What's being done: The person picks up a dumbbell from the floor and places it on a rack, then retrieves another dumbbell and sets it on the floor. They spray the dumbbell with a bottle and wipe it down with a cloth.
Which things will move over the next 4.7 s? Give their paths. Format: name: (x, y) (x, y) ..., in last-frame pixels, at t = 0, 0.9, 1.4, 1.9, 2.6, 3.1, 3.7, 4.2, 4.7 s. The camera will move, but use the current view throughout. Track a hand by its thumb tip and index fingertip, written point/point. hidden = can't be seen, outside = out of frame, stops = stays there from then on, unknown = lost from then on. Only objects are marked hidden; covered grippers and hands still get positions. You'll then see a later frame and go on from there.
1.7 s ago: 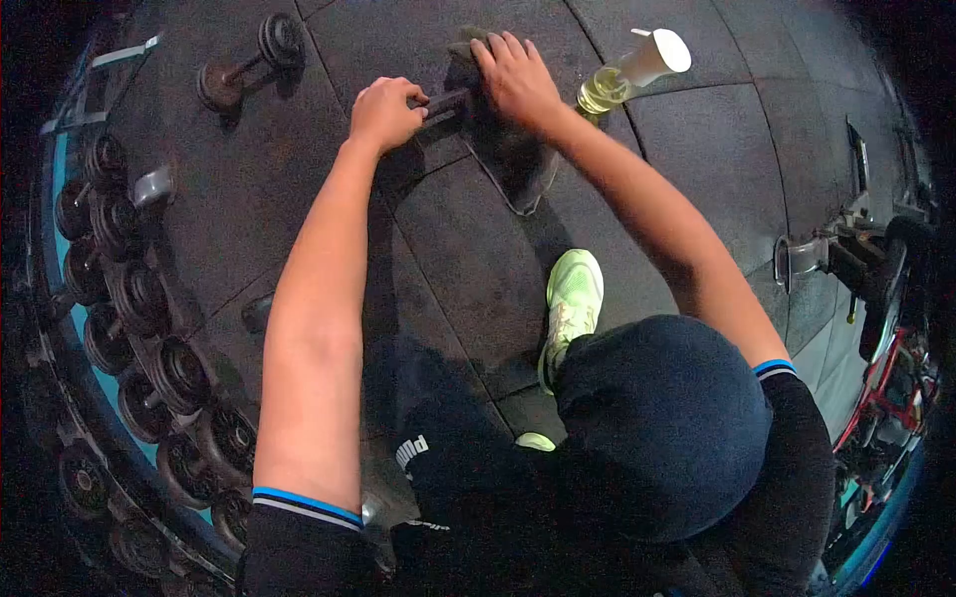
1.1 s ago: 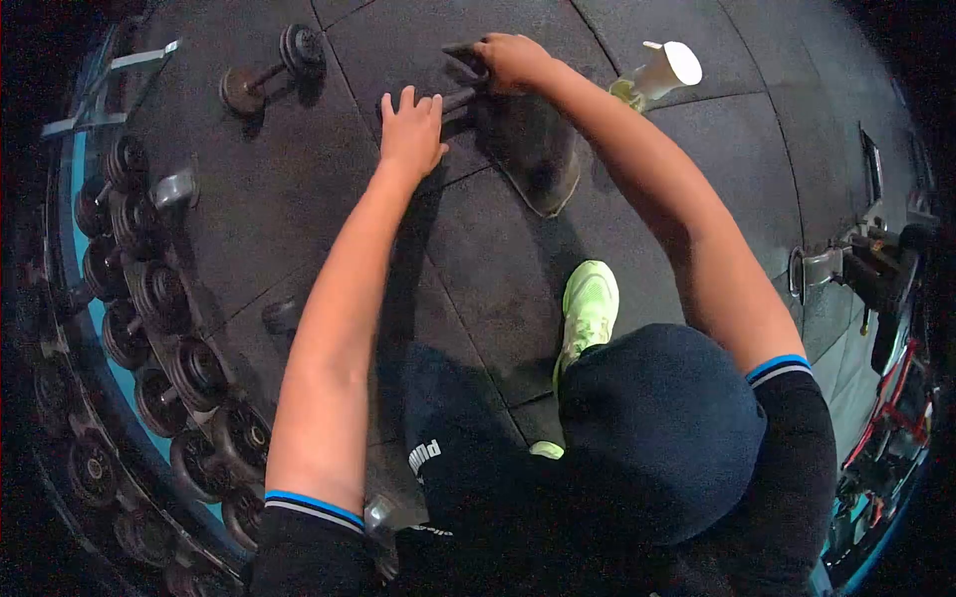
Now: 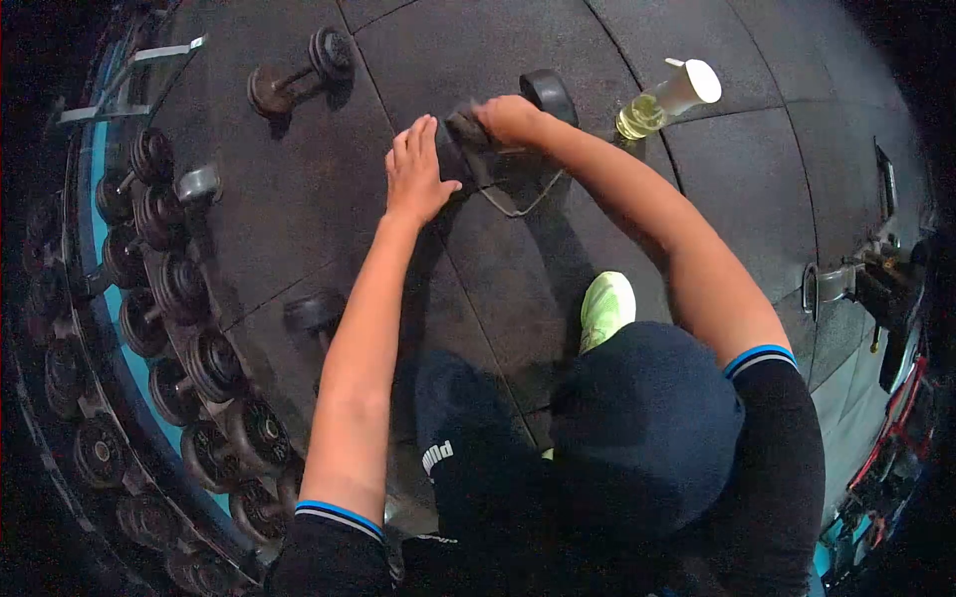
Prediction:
black 8 kg dumbbell: (496, 128) (498, 136) (491, 152) (471, 181) (516, 167) (512, 163) (721, 329) (736, 501) hidden
dark grey-brown cloth: (505, 161) (506, 173) (524, 183) (537, 242) (322, 344) (325, 346) (317, 346) stops
left hand: (456, 181)/(432, 119) (452, 191)/(440, 133) (465, 206)/(447, 156) (560, 304)/(521, 238) (348, 365)/(310, 367) (345, 358)/(324, 372) outside outside outside
right hand: (499, 141)/(484, 122) (498, 144)/(502, 137) (552, 208)/(544, 196) (547, 305)/(539, 263) (539, 162)/(535, 152) (502, 185)/(505, 164) (684, 331)/(689, 325) outside unknown

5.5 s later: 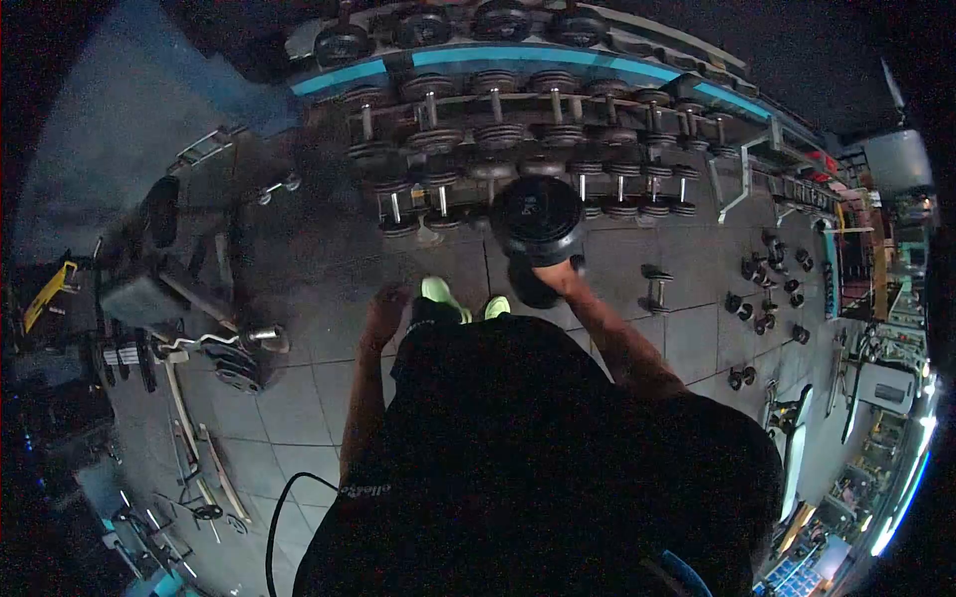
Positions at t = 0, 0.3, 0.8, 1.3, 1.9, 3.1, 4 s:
black 8 kg dumbbell: (539, 246) (489, 190) (444, 133) (374, 176) (432, 292) (469, 269) (428, 221)
black dumbbell with rusty handle: (574, 12) (574, 12) (574, 12) (574, 12) (574, 12) (568, 11) (693, 139)
left hand: (404, 300)/(402, 292) (376, 282)/(372, 274) (450, 186)/(448, 157) (387, 203)/(369, 197) (443, 291)/(425, 303) (474, 262)/(459, 274) (437, 229)/(425, 238)
right hand: (514, 251)/(518, 218) (476, 224)/(474, 189) (423, 168)/(418, 136) (433, 106)/(422, 85) outside/(564, 1) (555, 2)/(555, 6) (682, 112)/(682, 114)

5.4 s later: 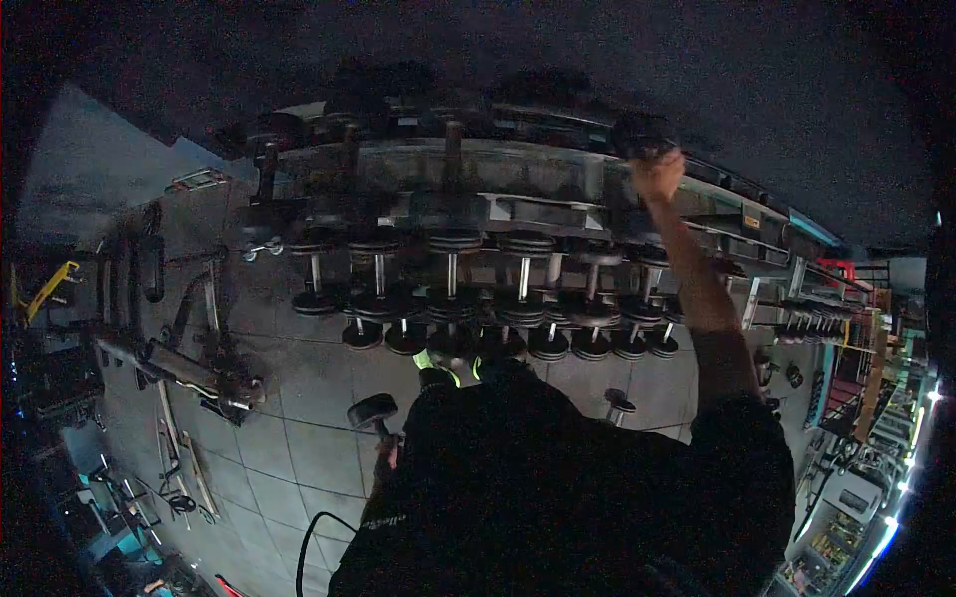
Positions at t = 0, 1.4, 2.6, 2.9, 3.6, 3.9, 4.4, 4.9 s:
black 8 kg dumbbell: (385, 439) (361, 472) (345, 436) (338, 348) (431, 162) (441, 161) (444, 178) (452, 164)
black dumbbell with rusty handle: (453, 158) (541, 274) (563, 170) (560, 165) (551, 169) (554, 171) (554, 172) (559, 163)
left hand: (397, 435)/(391, 436) (370, 462)/(369, 465) (354, 434)/(354, 437) (351, 341)/(348, 341) (451, 147)/(451, 161) (449, 150)/(456, 164) (458, 159)/(455, 176) (471, 152)/(467, 161)
right hand: (636, 156)/(661, 148) (520, 247)/(524, 240) (545, 142)/(551, 153) (550, 140)/(553, 151) (537, 149)/(543, 153) (533, 149)/(547, 155) (539, 149)/(545, 156) (539, 159)/(554, 160)

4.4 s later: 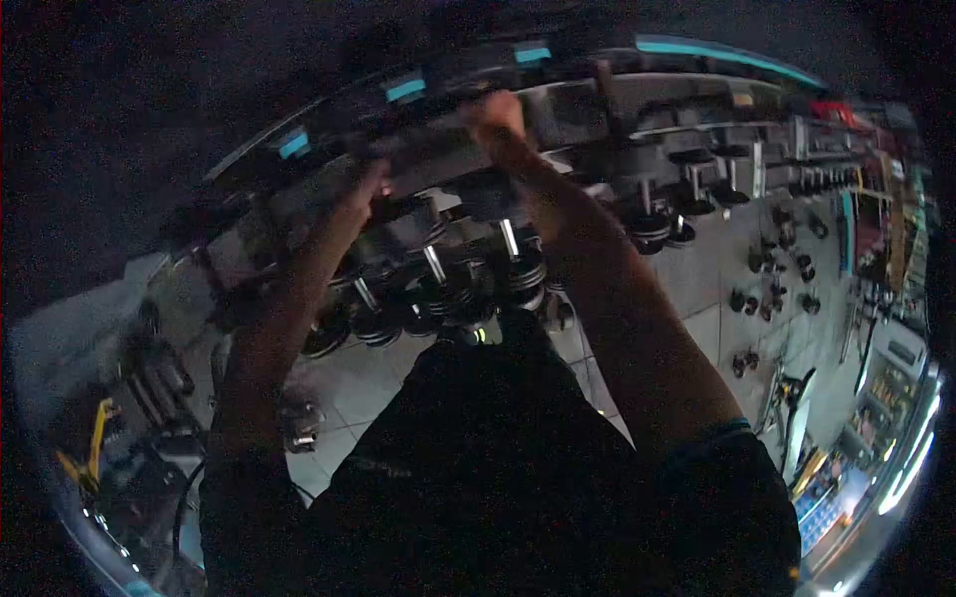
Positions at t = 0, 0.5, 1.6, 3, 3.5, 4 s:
left hand: (380, 159)/(386, 177) (383, 161)/(384, 168) (532, 235)/(527, 177) (566, 193)/(518, 144) (550, 162)/(488, 113) (568, 161)/(492, 119)
right hand: (461, 112)/(472, 115) (465, 129)/(485, 118) (574, 437)/(568, 434) (655, 368)/(653, 367) (661, 125)/(654, 106) (578, 75)/(585, 87)

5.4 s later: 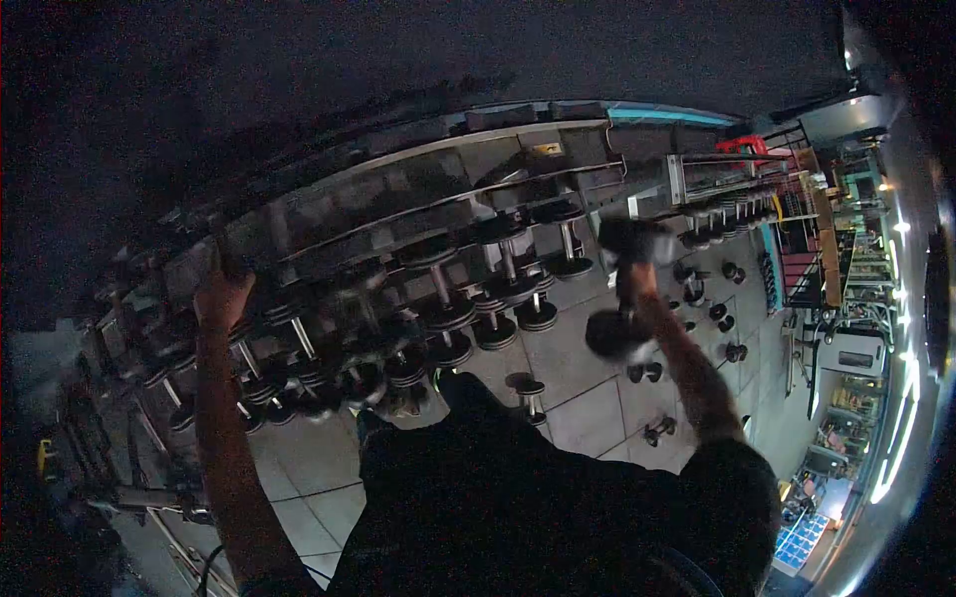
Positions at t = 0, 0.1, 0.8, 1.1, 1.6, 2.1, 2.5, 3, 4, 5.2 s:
black dumbbell with rusty handle: (629, 287) (639, 252) (600, 144) stops
black dumbbell with rusty handle: (223, 251) (223, 251) (223, 251) (223, 251) (223, 251) (236, 246) (235, 244) (349, 360) (439, 169) (424, 199)
left hand: (249, 274)/(217, 242) (251, 272)/(219, 238) (240, 275)/(208, 238) (251, 269)/(216, 232) (250, 273)/(218, 253) (176, 317)/(156, 297) (173, 323)/(156, 303) (176, 319)/(159, 302) (180, 317)/(155, 301) (191, 321)/(168, 313)
right hand: (631, 264)/(626, 261) (636, 225)/(631, 226) (587, 119)/(583, 127) (582, 118)/(585, 123) (267, 245)/(280, 232) (217, 229)/(228, 226) (224, 234)/(231, 238) (339, 344)/(346, 334) (426, 153)/(430, 163) (403, 577)/(400, 575)

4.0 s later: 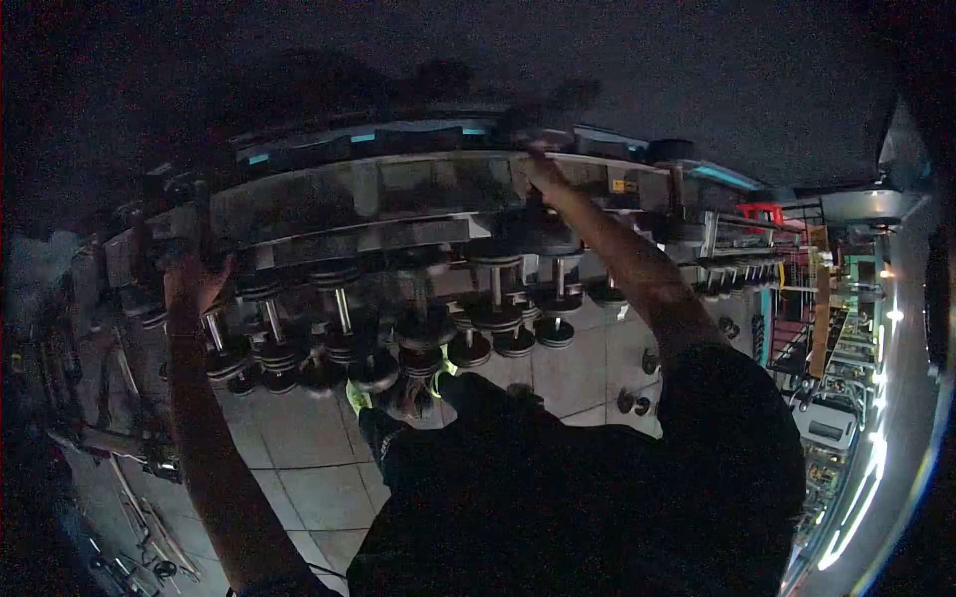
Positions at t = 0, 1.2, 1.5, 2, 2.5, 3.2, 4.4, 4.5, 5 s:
dark grey-brown cloth: hidden (406, 399) (406, 399) (406, 399) (406, 399) (406, 399) (467, 525) (457, 537) (408, 502)
black dumbbell with rusty handle: (535, 179) (532, 206) (531, 215) (531, 215) (531, 215) hidden hidden hidden hidden
left hand: (224, 261)/(194, 234) (241, 268)/(209, 252) (235, 280)/(203, 244) (327, 542)/(309, 534) (304, 583)/(297, 579) (380, 474)/(380, 468) (407, 421)/(411, 407) (404, 416)/(408, 402) (406, 407)/(405, 398)
right hand: (523, 160)/(523, 169) (387, 570)/(383, 568) (417, 555)/(417, 552) outside outside (400, 522)/(397, 521) (462, 532)/(467, 531) (452, 542)/(456, 540) (379, 533)/(381, 532)

